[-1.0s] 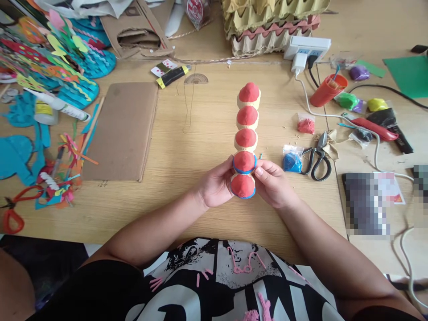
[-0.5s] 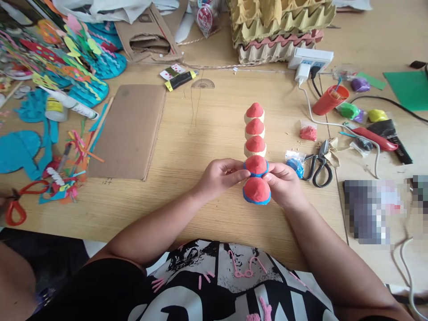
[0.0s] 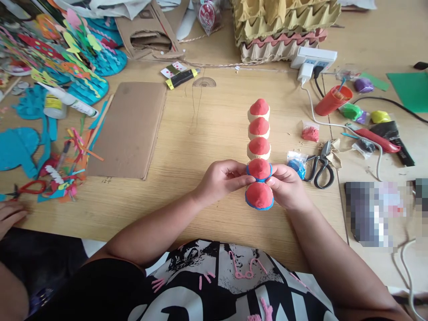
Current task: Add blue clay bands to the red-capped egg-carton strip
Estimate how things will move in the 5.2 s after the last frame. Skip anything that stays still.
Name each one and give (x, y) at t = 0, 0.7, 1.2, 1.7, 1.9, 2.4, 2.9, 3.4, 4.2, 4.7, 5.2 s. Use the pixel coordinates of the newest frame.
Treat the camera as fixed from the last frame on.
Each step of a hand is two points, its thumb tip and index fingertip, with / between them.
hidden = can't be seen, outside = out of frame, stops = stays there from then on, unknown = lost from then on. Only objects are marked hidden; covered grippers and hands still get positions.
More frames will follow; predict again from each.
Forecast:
red-capped egg-carton strip: (259, 149) (264, 145) (260, 146) (256, 145) (256, 147) (249, 153) (247, 156) (254, 151) (257, 150) (248, 148) (252, 148)
left hand: (257, 180)/(250, 180) (251, 174)/(254, 173) (246, 168)/(245, 177) unknown
right hand: (266, 180)/(261, 176) (263, 181)/(259, 175) (268, 173)/(254, 174) (268, 161)/(260, 149) (263, 163)/(258, 149) (259, 164)/(251, 155) (256, 166)/(251, 155) (260, 164)/(253, 154) (262, 167)/(256, 153) (262, 165)/(255, 166) (261, 166)/(259, 177)

